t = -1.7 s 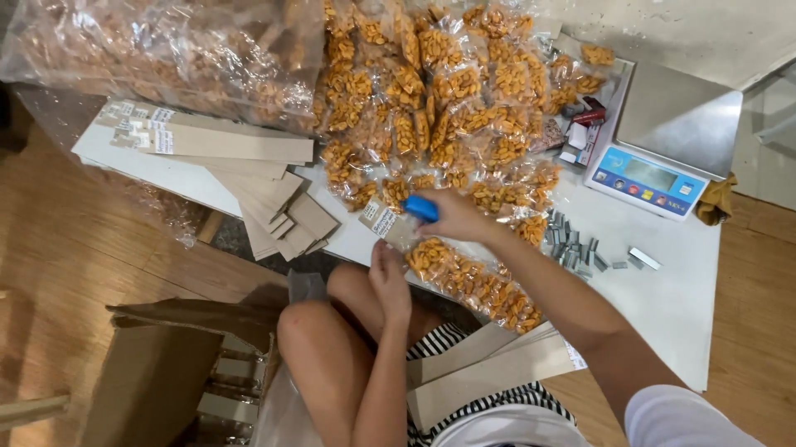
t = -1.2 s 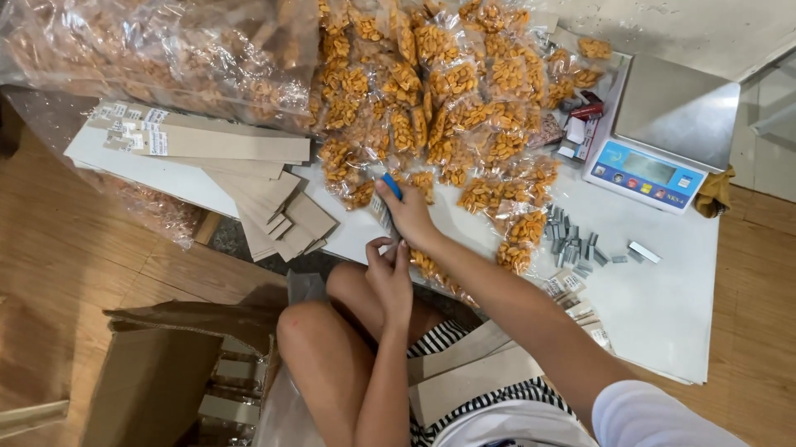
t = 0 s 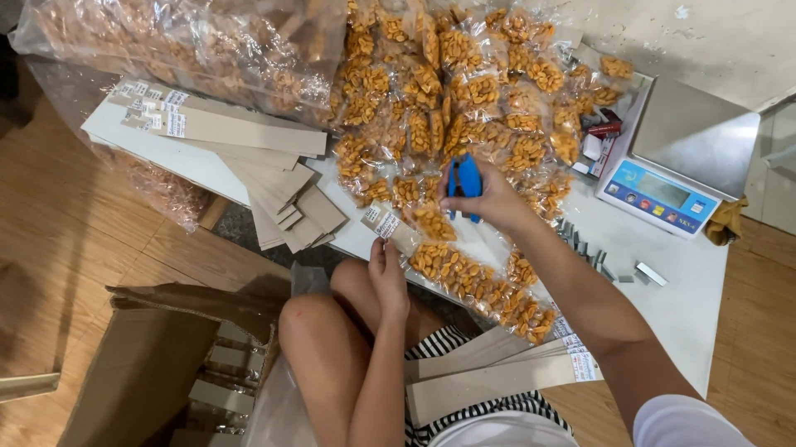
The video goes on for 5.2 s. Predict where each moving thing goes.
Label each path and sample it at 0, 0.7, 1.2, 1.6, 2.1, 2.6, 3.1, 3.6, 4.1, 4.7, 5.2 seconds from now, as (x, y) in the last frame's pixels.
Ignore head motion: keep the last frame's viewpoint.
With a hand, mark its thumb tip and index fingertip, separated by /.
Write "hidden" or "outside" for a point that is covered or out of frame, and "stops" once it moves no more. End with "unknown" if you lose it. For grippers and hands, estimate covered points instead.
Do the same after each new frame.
blue stapler: (466, 181) (430, 197) (395, 183) (448, 210) (449, 238) (449, 240) (433, 237) (446, 262) (477, 268) (443, 232) (428, 218)
labelled cardboard strip for snack packets: (460, 274) (459, 274) (437, 272) (398, 326) (64, 437) hidden hidden hidden hidden hidden hidden
labelled cardboard strip for snack packets: (500, 385) (500, 385) (500, 385) (500, 385) (500, 385) (500, 385) (509, 371) (354, 329) (359, 178) (364, 188) (365, 172)
small packet of orange snacks: (434, 223) (423, 250) hidden hidden hidden hidden hidden hidden hidden hidden hidden
small packet of orange snacks: hidden hidden hidden hidden (412, 232) (412, 232) (407, 230) (429, 229) (444, 267) (438, 271) (435, 278)
left hand: (387, 246)/(390, 239) (395, 243)/(394, 238) (400, 242)/(396, 239) (373, 322)/(385, 333) outside (269, 294)/(267, 277) (442, 384)/(444, 378) (316, 381)/(325, 372) (399, 244)/(388, 231) (427, 263)/(402, 243) (419, 256)/(411, 248)
right hand: (438, 213)/(443, 184) (403, 222)/(426, 181) (375, 178)/(381, 200) (451, 184)/(436, 204) (444, 204)/(430, 227) (444, 209)/(431, 227) (420, 239)/(419, 230) (459, 265)/(442, 250) (462, 279)/(460, 259) (428, 247)/(432, 226) (413, 206)/(416, 216)

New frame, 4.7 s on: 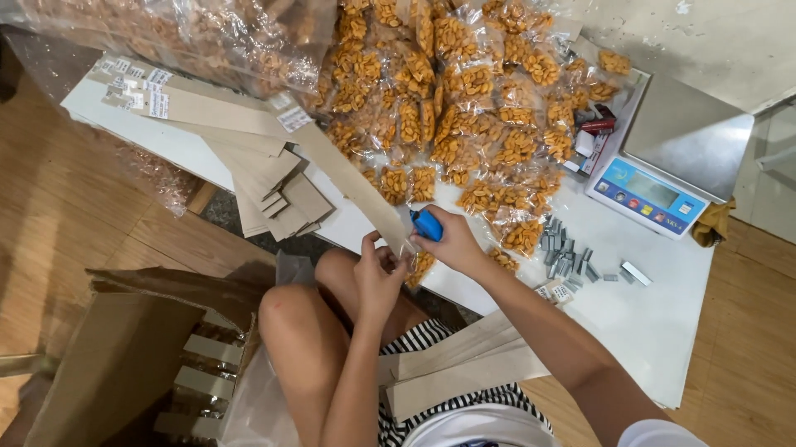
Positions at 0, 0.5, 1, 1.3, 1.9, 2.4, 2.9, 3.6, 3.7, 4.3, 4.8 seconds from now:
blue stapler: (427, 225) (410, 210) (481, 227) (509, 222) (436, 214) (419, 202) (501, 251) (482, 238) (456, 258) (436, 204) (421, 207)
labelled cardboard strip for snack packets: (346, 178) (347, 160) (374, 184) (371, 173) (364, 167) (375, 154) (372, 189) (381, 179) (379, 178) (389, 178) (396, 182)
small packet of orange snacks: hidden hidden (486, 198) (485, 193) (430, 258) (423, 264) (430, 269) hidden hidden hidden hidden
small packet of orange snacks: (502, 260) (502, 260) (502, 260) (502, 260) (502, 260) (502, 260) (493, 271) (438, 247) (429, 267) stops
left hand: (408, 256)/(384, 235) (400, 249)/(393, 240) (409, 249)/(399, 235) (406, 246)/(398, 229) (407, 247)/(392, 230) (407, 250)/(396, 237) (409, 248)/(393, 230) (378, 240)/(398, 228) (386, 243)/(397, 233) (401, 247)/(400, 246) (406, 246)/(402, 247)
right hand: (411, 239)/(415, 218) (395, 198)/(398, 208) (462, 236)/(485, 218) (485, 236)/(506, 206) (418, 230)/(424, 208) (415, 183)/(409, 195) (493, 259)/(498, 236) (443, 246)/(459, 226) (439, 267)/(437, 250) (421, 189)/(426, 184) (414, 184)/(409, 191)

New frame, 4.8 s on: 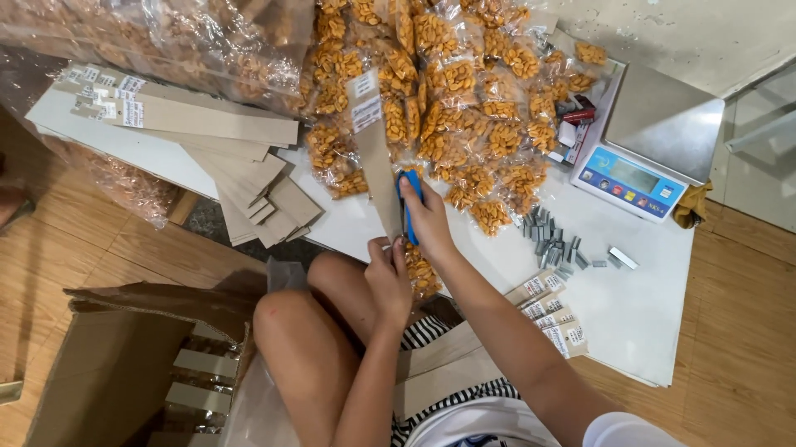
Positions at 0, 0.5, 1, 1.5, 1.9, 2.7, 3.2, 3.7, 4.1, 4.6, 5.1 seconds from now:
blue stapler: (409, 201) (434, 152) (429, 209) (405, 184) (436, 186) (418, 178) (423, 186) (456, 197) (411, 183) (427, 190) (443, 209)
labelled cardboard strip for snack packets: (382, 178) (382, 200) (377, 199) (381, 195) (395, 217) (384, 215) (400, 222) (405, 232) (401, 228) (413, 237) (417, 235)
small packet of orange snacks: (418, 263) (435, 254) hidden hidden hidden hidden hidden hidden hidden hidden hidden
left hand: (396, 241)/(392, 243) (406, 242)/(403, 242) (376, 235)/(391, 223) (402, 240)/(392, 228) (406, 247)/(403, 240) (398, 242)/(389, 234) (402, 245)/(406, 246) (380, 235)/(393, 225) (397, 239)/(394, 231) (400, 245)/(404, 246) (380, 244)/(391, 234)
right hand: (400, 178)/(396, 186) (441, 172)/(440, 139) (431, 224)/(420, 202) (391, 174)/(394, 176) (447, 193)/(434, 171) (398, 192)/(411, 168) (404, 190)/(420, 180) (436, 224)/(445, 197) (384, 193)/(398, 179) (423, 204)/(428, 175) (425, 232)/(433, 215)

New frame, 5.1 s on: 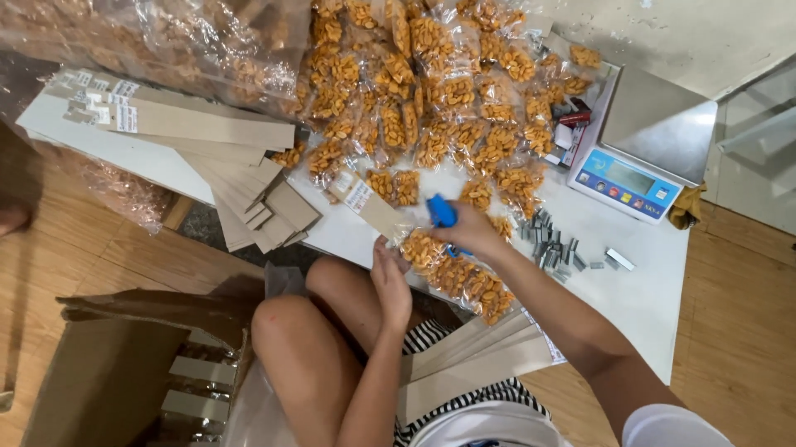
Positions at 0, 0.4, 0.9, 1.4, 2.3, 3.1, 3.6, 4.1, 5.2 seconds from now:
blue stapler: (442, 215) (400, 196) (392, 195) (389, 191) (497, 177) (439, 191) (388, 182) (401, 186) (397, 205)
labelled cardboard strip for snack packets: (415, 241) (405, 246) (405, 247) (414, 255) (419, 253) (422, 252) (414, 254) (420, 256) (426, 255)
small packet of orange snacks: (476, 195) (476, 195) (476, 195) (476, 195) (458, 196) (425, 237) (408, 251) (416, 254) hidden
left hand: (379, 251)/(389, 240) (392, 251)/(384, 245) (388, 254)/(383, 249) (400, 254)/(391, 249) (398, 254)/(393, 248) (368, 242)/(384, 231) (384, 253)/(374, 239) (390, 254)/(384, 239) (375, 237)/(373, 225)
right hand: (424, 238)/(432, 221) (377, 202)/(388, 190) (375, 206)/(384, 198) (374, 186)/(382, 207) (472, 192)/(490, 180) (422, 220)/(427, 200) (364, 198)/(377, 179) (377, 187)/(389, 201) (397, 218)/(386, 200)

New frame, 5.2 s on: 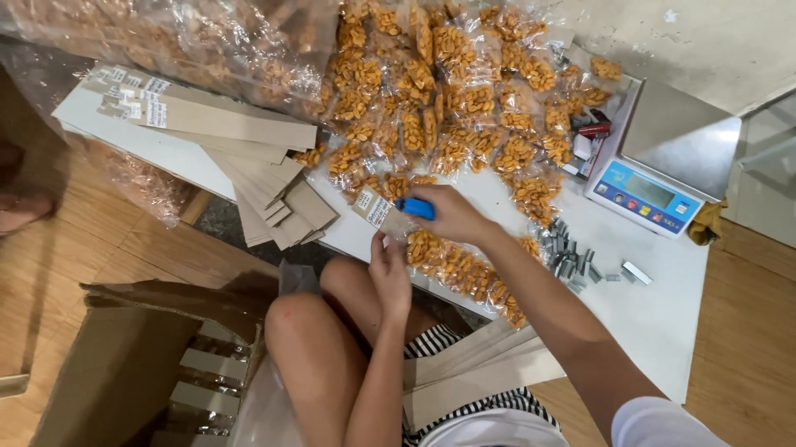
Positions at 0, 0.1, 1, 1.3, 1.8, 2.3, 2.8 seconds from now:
blue stapler: (415, 207) (407, 199) (382, 140) (421, 175) (371, 186) (420, 192) (450, 222)
labelled cardboard strip for snack packets: (442, 258) (436, 256) (442, 262) (444, 261) (431, 264) (415, 267) outside
small packet of orange snacks: hidden hidden hidden (398, 227) (405, 247) hidden hidden
left hand: (391, 239)/(390, 227) (398, 245)/(384, 229) (393, 242)/(385, 235) (365, 242)/(373, 234) (380, 241)/(372, 235) (369, 249)/(376, 249) outside
right hand: (414, 221)/(404, 203) (396, 222)/(395, 191) (393, 147)/(383, 126) (404, 199)/(401, 166) (350, 189)/(361, 188) (426, 157)/(415, 173) (452, 188)/(435, 210)

